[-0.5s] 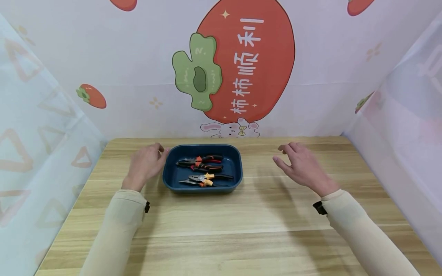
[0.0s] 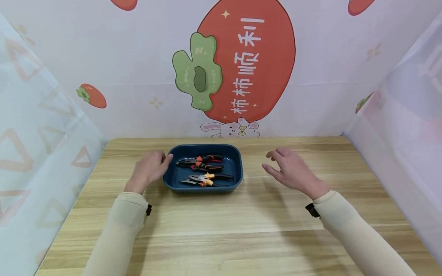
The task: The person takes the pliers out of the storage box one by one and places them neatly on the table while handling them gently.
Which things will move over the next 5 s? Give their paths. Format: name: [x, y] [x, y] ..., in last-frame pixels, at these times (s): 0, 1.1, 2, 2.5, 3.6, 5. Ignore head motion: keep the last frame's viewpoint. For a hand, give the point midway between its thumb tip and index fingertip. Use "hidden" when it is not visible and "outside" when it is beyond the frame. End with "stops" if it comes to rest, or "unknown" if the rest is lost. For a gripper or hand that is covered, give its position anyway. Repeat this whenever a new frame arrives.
right hand: [263, 164] [233, 171] [212, 175] [208, 178] stops

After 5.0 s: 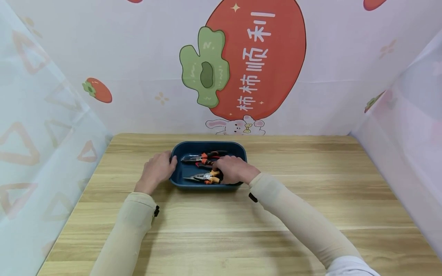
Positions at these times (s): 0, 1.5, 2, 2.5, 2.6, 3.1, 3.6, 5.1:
yellow and black combination pliers: [214, 176] [220, 164] [233, 159] [243, 156] [245, 155] [255, 153] [263, 153] [269, 155]
right hand: [213, 178] [219, 168] [231, 163] [243, 160] [244, 160] [254, 158] [261, 158] [267, 160]

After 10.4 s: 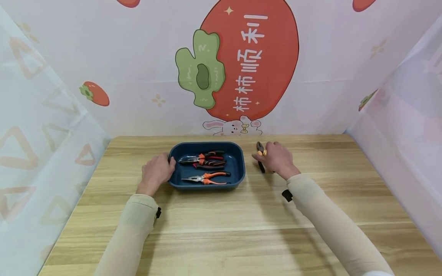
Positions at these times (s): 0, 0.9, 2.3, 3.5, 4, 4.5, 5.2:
right hand: [257, 157] [234, 156] [207, 160] [200, 162] stops

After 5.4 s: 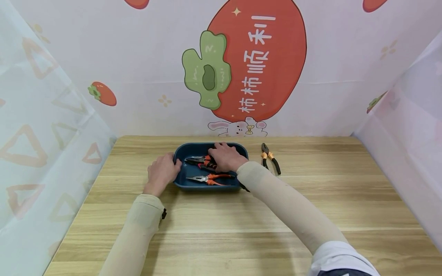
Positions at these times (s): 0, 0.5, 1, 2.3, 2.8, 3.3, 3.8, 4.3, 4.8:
orange and black long-nose pliers: [208, 159] [208, 159] [207, 159] [208, 156] [211, 156] [219, 156] [231, 154] [242, 154] [251, 154]
right hand: [207, 163] [208, 164] [208, 164] [208, 160] [212, 161] [219, 161] [232, 161] [242, 161] [251, 162]

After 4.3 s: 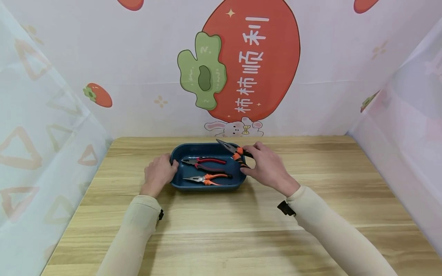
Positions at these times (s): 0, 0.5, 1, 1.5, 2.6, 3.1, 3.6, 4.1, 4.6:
orange and black long-nose pliers: [238, 153] [247, 154] [257, 154] [266, 152] [281, 152] [284, 153] stops
right hand: [239, 160] [247, 161] [256, 160] [266, 160] [280, 159] [283, 160] stops

